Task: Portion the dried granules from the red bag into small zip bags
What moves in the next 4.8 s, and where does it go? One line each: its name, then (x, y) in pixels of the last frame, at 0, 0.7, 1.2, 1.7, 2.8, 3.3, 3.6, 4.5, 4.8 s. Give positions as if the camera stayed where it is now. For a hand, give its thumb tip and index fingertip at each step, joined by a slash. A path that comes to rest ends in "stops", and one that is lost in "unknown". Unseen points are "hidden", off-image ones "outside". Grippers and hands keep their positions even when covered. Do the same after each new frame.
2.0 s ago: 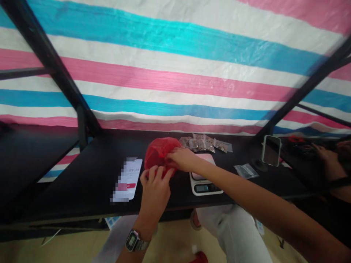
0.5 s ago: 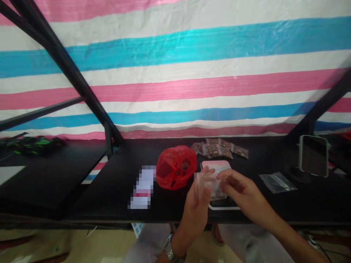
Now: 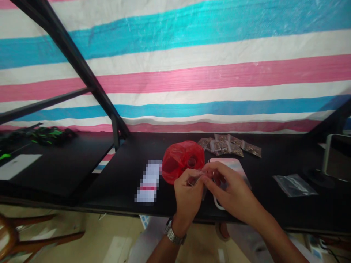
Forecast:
small clear zip bag: (202, 183) (218, 185) (214, 187) (196, 194) (167, 183) (165, 178) (165, 179) (166, 173) (163, 172)
small clear scoop cup: (191, 161) (191, 161) (191, 161) (191, 161) (187, 168) (190, 166) (189, 165) (187, 168) hidden
left hand: (208, 172)/(204, 177) (227, 190)/(221, 169) (226, 196)/(218, 169) (205, 203)/(196, 179) (161, 170)/(169, 174) (157, 163)/(166, 164) (159, 164)/(168, 166) (157, 161)/(167, 159) (154, 159)/(164, 158)
right hand: (204, 176)/(202, 172) (217, 173)/(217, 169) (218, 180)/(213, 174) (209, 177)/(203, 176) (192, 171)/(190, 164) (194, 163)/(191, 157) (195, 164)/(193, 160) (190, 167)/(190, 165) (190, 167)/(190, 166)

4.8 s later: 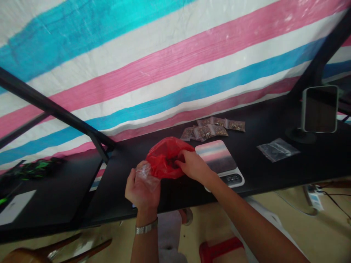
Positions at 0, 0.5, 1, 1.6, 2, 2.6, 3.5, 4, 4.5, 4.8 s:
red plastic bag: (168, 157) (171, 157) (173, 156) (172, 157) (171, 159) (169, 157) (157, 159) stops
small clear zip bag: (145, 176) (149, 175) (155, 171) (156, 170) (149, 175) (156, 172) (170, 168) (168, 168) (151, 171) (174, 183)
small clear scoop cup: hidden hidden hidden hidden hidden (178, 153) (172, 156) (168, 159) (175, 151) hidden
left hand: (133, 167)/(144, 162) (137, 166)/(148, 162) (146, 161)/(156, 159) (146, 160)/(155, 157) (141, 163)/(151, 160) unknown
right hand: (177, 161)/(177, 160) (181, 154)/(182, 150) (180, 160)/(179, 156) (179, 160)/(179, 156) (179, 158)/(178, 156) (182, 151)/(180, 151) (177, 160)/(173, 154) (176, 162)/(162, 154) (176, 151)/(175, 144) (178, 158)/(174, 156)

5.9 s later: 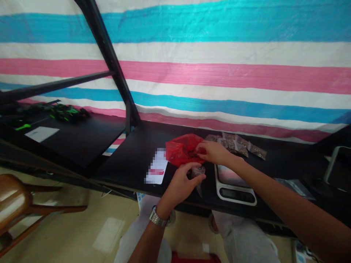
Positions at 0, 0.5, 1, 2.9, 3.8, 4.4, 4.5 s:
red plastic bag: (184, 150) (183, 150) (181, 150) (189, 155) (187, 149) stops
small clear zip bag: (198, 177) (194, 178) (187, 175) (178, 174) (173, 168) (171, 170) (170, 170)
left hand: (204, 175)/(202, 165) (198, 174)/(197, 166) (194, 167)/(191, 164) (181, 165)/(177, 160) (176, 157)/(172, 154) (171, 156)/(172, 154) (170, 156)/(171, 153)
right hand: (198, 154)/(196, 152) (196, 155)/(195, 153) (193, 160)/(192, 156) (195, 164)/(192, 163) (190, 152)/(190, 150) (195, 160)/(193, 154) (195, 160)/(194, 156)

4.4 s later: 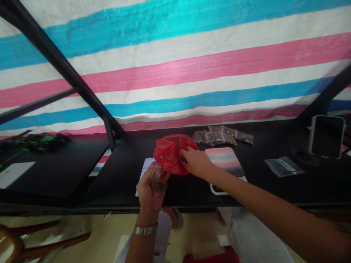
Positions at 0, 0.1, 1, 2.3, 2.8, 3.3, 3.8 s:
small clear zip bag: (157, 179) (156, 179) (159, 177) (156, 172) (177, 168) (175, 169) (167, 178)
left hand: (154, 164)/(156, 161) (153, 165)/(154, 162) (160, 164)/(161, 161) (169, 171)/(150, 158) (184, 169)/(175, 155) (184, 169)/(174, 154) (172, 179)/(172, 165)
right hand: (183, 161)/(181, 156) (183, 162)/(182, 157) (179, 164)/(179, 164) (185, 159)/(184, 158) (187, 159)/(184, 155) (185, 165)/(178, 157) (187, 162)/(187, 162)

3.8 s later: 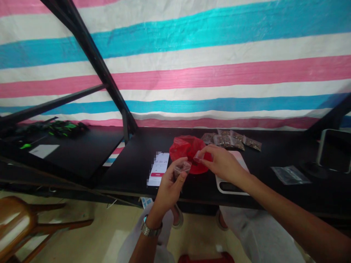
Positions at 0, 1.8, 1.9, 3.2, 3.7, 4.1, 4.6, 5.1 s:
red plastic bag: (189, 153) (191, 152) (191, 152) (200, 160) (197, 163) (196, 164) (188, 149) (189, 150)
small clear zip bag: (181, 170) (193, 176) (193, 176) (193, 181) (194, 185) (188, 180) (178, 164) (178, 165)
small clear scoop cup: (199, 156) (198, 152) (194, 151) hidden hidden hidden (190, 153) (193, 152)
left hand: (186, 170)/(186, 159) (200, 176)/(200, 169) (200, 177)/(200, 169) (200, 174)/(198, 171) (201, 177)/(201, 178) (191, 168)/(190, 172) (180, 153)/(179, 157) (179, 154)/(178, 158)
right hand: (198, 159)/(198, 159) (198, 155)/(197, 157) (194, 155)/(194, 154) (209, 178)/(201, 175) (203, 172)/(199, 166) (202, 176)/(198, 173) (193, 155)/(188, 154) (193, 155)/(192, 149)

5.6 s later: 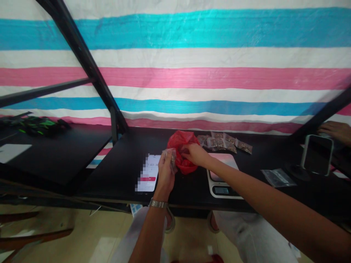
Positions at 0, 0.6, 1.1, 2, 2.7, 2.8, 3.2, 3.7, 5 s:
red plastic bag: (184, 150) (184, 153) (189, 154) (191, 160) stops
small clear zip bag: (172, 159) (166, 162) (169, 160) (182, 163) (186, 161) (187, 160) (184, 158) (169, 162) (230, 160)
small clear scoop cup: (183, 152) (182, 155) (186, 155) (192, 154) (193, 152) (194, 150) (199, 152) (186, 152) hidden
left hand: (172, 149)/(171, 152) (163, 149)/(167, 151) (165, 149)/(170, 150) (189, 163)/(180, 156) (192, 160)/(186, 149) (193, 159)/(186, 148) (191, 157)/(181, 146) (176, 161)/(165, 149) (200, 165)/(205, 158)
right hand: (182, 154)/(181, 153) (185, 152)/(184, 154) (186, 149)/(183, 149) (190, 153)/(187, 156) (195, 157)/(191, 149) (196, 157)/(189, 146) (199, 152)/(198, 151) (192, 147)/(187, 147) (237, 157)/(236, 162)

